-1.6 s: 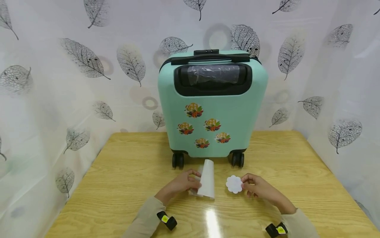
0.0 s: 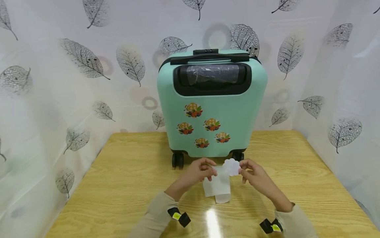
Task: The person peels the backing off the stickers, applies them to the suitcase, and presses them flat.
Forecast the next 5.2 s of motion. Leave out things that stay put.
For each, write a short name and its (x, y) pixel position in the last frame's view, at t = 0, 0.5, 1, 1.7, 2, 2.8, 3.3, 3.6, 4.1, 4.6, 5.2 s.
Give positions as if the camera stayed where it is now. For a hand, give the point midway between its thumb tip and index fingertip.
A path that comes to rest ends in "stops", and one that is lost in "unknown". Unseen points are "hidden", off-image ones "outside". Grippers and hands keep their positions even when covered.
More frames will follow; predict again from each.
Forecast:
fruit sticker: (232, 167) (228, 167) (226, 169) (223, 172) (222, 172) (223, 170) (222, 167) (222, 166) (223, 167) (223, 168) (222, 171)
right hand: (238, 168) (233, 166) (228, 168) (222, 171) (221, 172) (226, 170) (229, 171) stops

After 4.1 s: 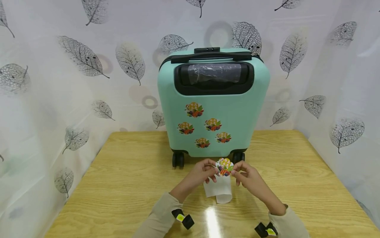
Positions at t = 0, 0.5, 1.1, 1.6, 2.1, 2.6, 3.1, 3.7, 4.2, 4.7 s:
fruit sticker: (224, 167) (224, 168) (223, 171) (223, 172) (225, 172) (227, 169) (232, 154) (232, 138) (234, 128) (236, 120)
left hand: (218, 169) (218, 168) (217, 169) (217, 171) (218, 173) (219, 169) (224, 155) (224, 140) (225, 131) (225, 124)
right hand: (231, 172) (232, 173) (231, 174) (231, 174) (232, 174) (233, 171) (239, 157) (240, 141) (242, 132) (246, 124)

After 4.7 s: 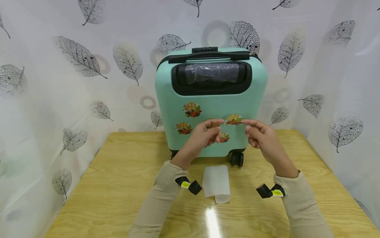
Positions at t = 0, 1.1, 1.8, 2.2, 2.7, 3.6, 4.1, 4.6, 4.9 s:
left hand: (223, 124) (224, 118) (224, 119) (223, 119) (224, 120) (230, 119) (231, 113) (228, 122) (228, 121)
right hand: (244, 124) (246, 119) (245, 118) (246, 118) (247, 119) (234, 120) (236, 111) (238, 119) (238, 119)

